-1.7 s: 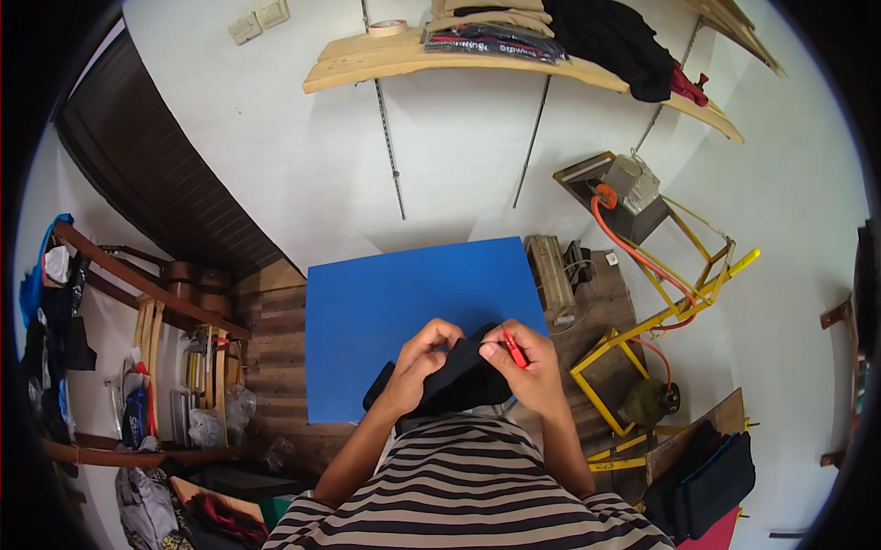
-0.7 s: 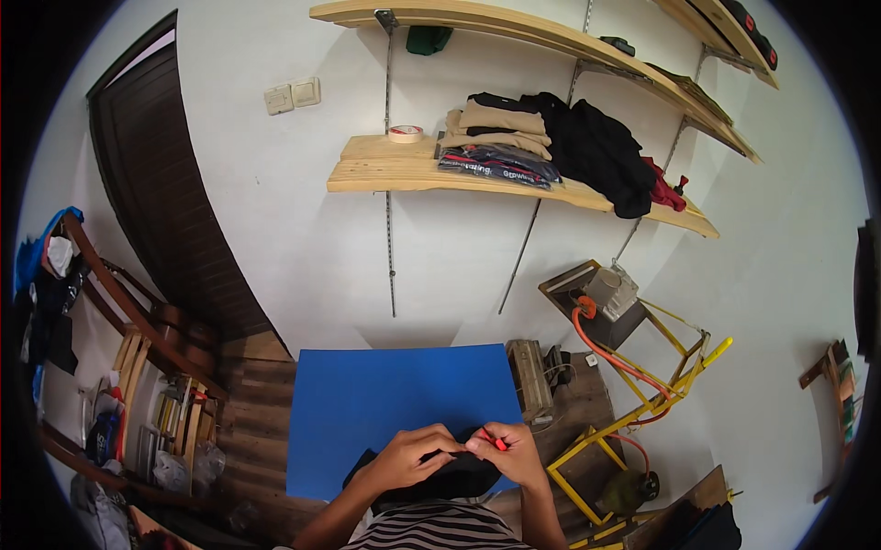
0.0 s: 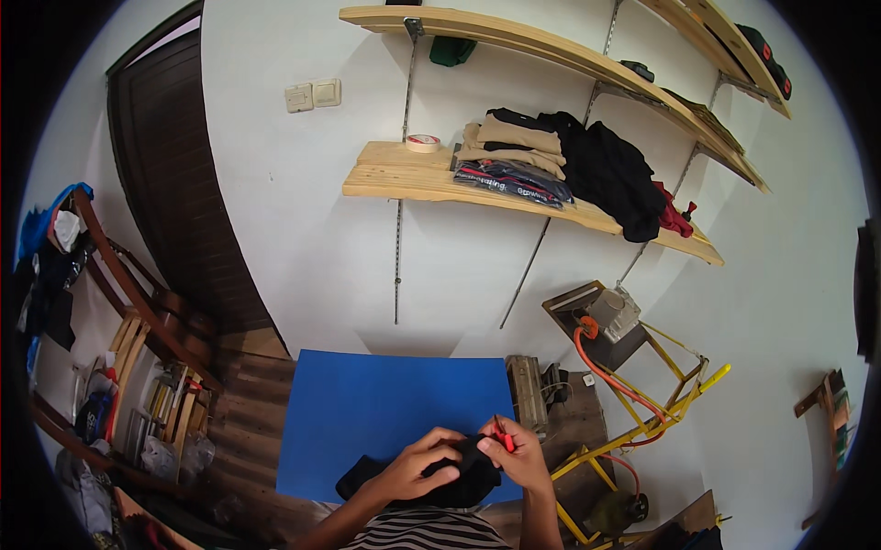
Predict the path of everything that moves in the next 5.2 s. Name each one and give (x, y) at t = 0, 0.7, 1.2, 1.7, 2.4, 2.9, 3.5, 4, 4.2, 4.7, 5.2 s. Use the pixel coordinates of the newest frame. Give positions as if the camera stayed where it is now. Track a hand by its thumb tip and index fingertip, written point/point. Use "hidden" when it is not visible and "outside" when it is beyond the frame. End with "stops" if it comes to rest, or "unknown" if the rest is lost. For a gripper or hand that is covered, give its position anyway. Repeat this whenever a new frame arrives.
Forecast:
black garment: (452, 481) (475, 447) (480, 423) (465, 418) (432, 426) (404, 467) (425, 465) (415, 456) (409, 447) (390, 445) (389, 447)
red thread snips: (504, 436) (655, 356) (730, 309) (724, 305) (649, 338) (428, 441) (468, 445) (459, 431) (441, 441) (420, 439) (418, 443)
left hand: (461, 473)/(456, 460) (426, 453)/(400, 447) (371, 451)/(371, 439) (307, 452)/(297, 442) (282, 417)/(275, 410) (363, 442)/(365, 431) (421, 429)/(417, 448) (406, 419)/(425, 428) (396, 412)/(418, 423) (381, 407)/(403, 424) (385, 402)/(408, 419)
right hand: (477, 444)/(482, 441) (628, 349)/(625, 351) (719, 290)/(710, 290) (716, 290)/(706, 287) (641, 324)/(631, 327) (411, 440)/(416, 434) (443, 455)/(454, 447) (435, 439)/(452, 432) (428, 451)/(443, 433) (405, 447)/(424, 440) (401, 447)/(422, 448)

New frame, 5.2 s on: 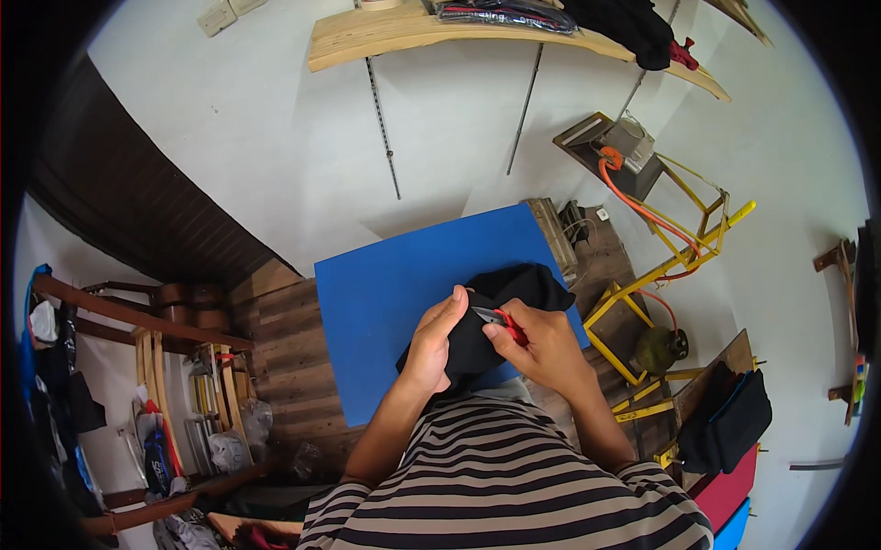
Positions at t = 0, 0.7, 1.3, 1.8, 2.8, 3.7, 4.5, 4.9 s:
black garment: (472, 338) (490, 317) (493, 299) (483, 308) (471, 342) (468, 334) (470, 324) (471, 322)
red thread snips: (502, 322) (512, 300) (513, 300) (500, 314) (508, 283) (491, 336) (489, 345) (482, 353)
left hand: (452, 285)/(481, 297) (464, 248)/(485, 273) (461, 237)/(480, 261) (448, 240)/(471, 251) (450, 320)/(472, 316) (441, 297)/(467, 311) (443, 285)/(469, 306) (439, 288)/(471, 295)
right hand: (486, 333)/(507, 325) (502, 314)/(520, 303) (503, 314)/(523, 301) (488, 329)/(509, 315) (480, 290)/(497, 292) (475, 356)/(497, 336) (475, 364)/(495, 344) (473, 372)/(492, 352)

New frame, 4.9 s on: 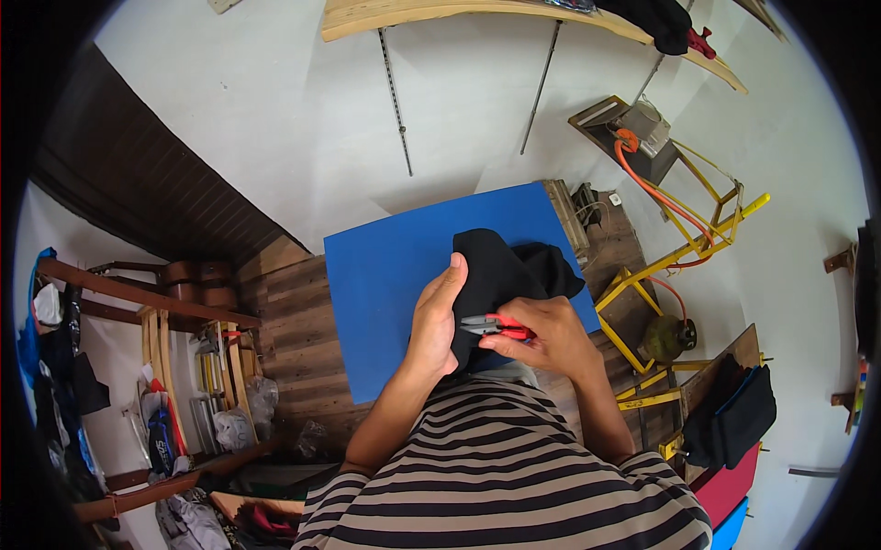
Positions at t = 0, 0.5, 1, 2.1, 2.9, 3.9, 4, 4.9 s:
black garment: (486, 293) (488, 294) (490, 298) (545, 275) (558, 284) (569, 285) (570, 285) (588, 279)
red thread snips: (497, 326) (498, 330) (544, 308) (617, 208) (587, 266) (589, 287) (593, 289) (673, 228)
left hand: (455, 256)/(487, 265) (454, 251)/(487, 258) (465, 254)/(496, 268) (528, 307)/(540, 287) (542, 289)/(551, 271) (560, 296)/(568, 276) (562, 297)/(568, 276) (543, 273)/(529, 279)
right hand: (487, 345)/(507, 325) (485, 351)/(509, 332) (517, 328)/(528, 308) (586, 209)/(594, 214) (584, 275)/(594, 264) (581, 293)/(596, 288) (588, 291)/(601, 288) (643, 220)/(660, 234)

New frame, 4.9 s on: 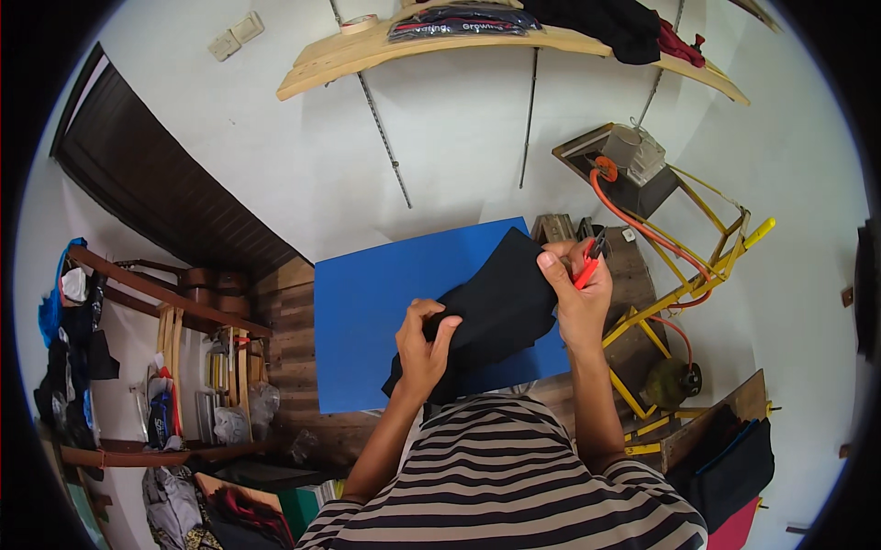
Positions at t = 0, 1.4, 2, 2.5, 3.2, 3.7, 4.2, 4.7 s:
black garment: (485, 319) (475, 322) (472, 329) (464, 327) (461, 322) (458, 315) (457, 307) (460, 302)
red thread snips: (589, 264) (540, 261) (508, 302) (500, 302) (492, 312) (487, 316) (479, 319) (480, 327)
left hand: (448, 310)/(435, 315) (444, 328)/(469, 310) (450, 335)/(472, 316) (446, 330)/(469, 324) (443, 335)/(465, 321) (442, 325)/(464, 310) (442, 317)/(464, 301) (445, 312)/(471, 299)
right hand: (546, 256)/(574, 271) (520, 259)/(539, 264) (496, 308)/(515, 301) (488, 308)/(506, 302) (482, 320)/(498, 313) (472, 325)/(487, 313) (465, 326)/(476, 322) (468, 334)/(479, 329)

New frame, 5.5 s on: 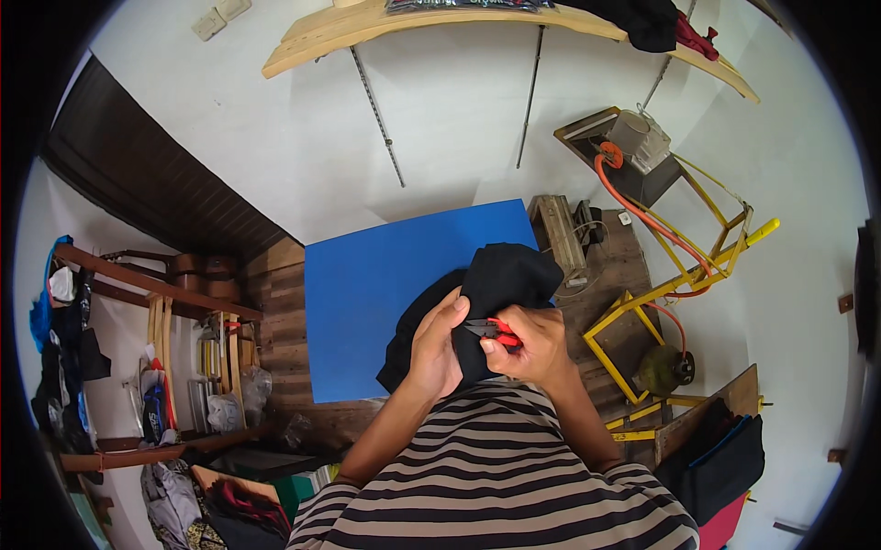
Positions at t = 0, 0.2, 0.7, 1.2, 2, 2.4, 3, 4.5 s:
black garment: (476, 311) (482, 310) (487, 312) (491, 311) (469, 324) (462, 328) (459, 329) (430, 324)
red thread snips: (497, 330) (570, 289) (594, 247) (635, 249) (561, 228) (498, 306) (499, 309) (461, 304)
left hand: (461, 298)/(492, 279) (461, 309)/(491, 292) (439, 287)/(435, 316) (475, 318)/(438, 313) (421, 351)/(456, 337) (427, 344)/(462, 330) (446, 352)/(474, 333) (412, 352)/(439, 339)
right hand: (485, 339)/(505, 327) (531, 299)/(547, 282) (548, 253)/(576, 264) (582, 242)/(613, 259) (545, 220)/(563, 234) (491, 313)/(506, 307) (489, 315)/(510, 314) (449, 310)/(468, 306)

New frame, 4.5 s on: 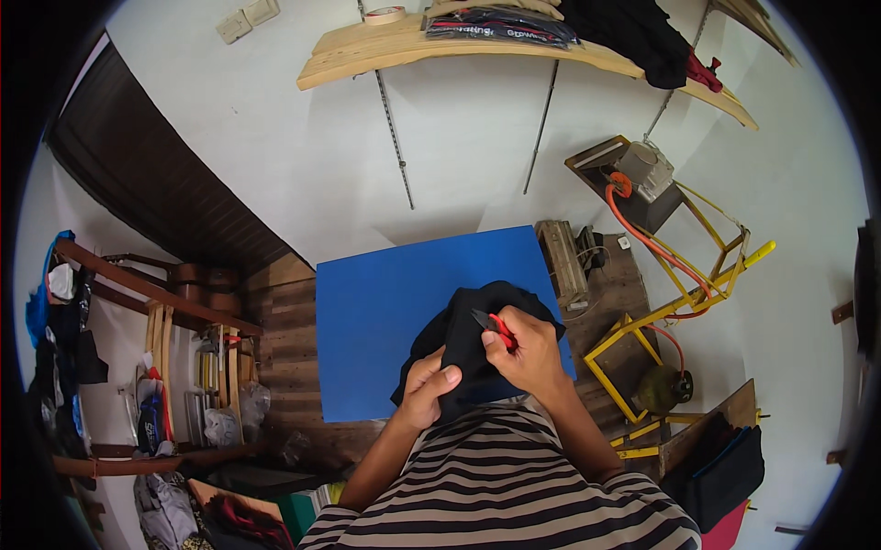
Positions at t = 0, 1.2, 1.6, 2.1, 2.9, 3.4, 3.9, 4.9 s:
black garment: (467, 346) (395, 334) (385, 334) (387, 329) (415, 351) (426, 350) (410, 350) (398, 348)
red thread snips: (497, 327) (425, 326) (408, 329) (415, 312) (472, 314) (495, 291) (465, 282) (436, 322)
left hand: (450, 373)/(474, 360) (379, 362)/(411, 355) (362, 355)/(395, 341) (366, 348)/(400, 336) (386, 356)/(417, 349) (381, 380)/(405, 377) (363, 350)/(404, 324) (358, 348)/(400, 333)
right hand: (486, 333)/(504, 329) (412, 332)/(434, 330) (394, 334)/(415, 332) (401, 317)/(423, 322) (440, 318)/(450, 323) (466, 299)/(477, 311) (447, 291)/(461, 293) (423, 328)/(443, 329)

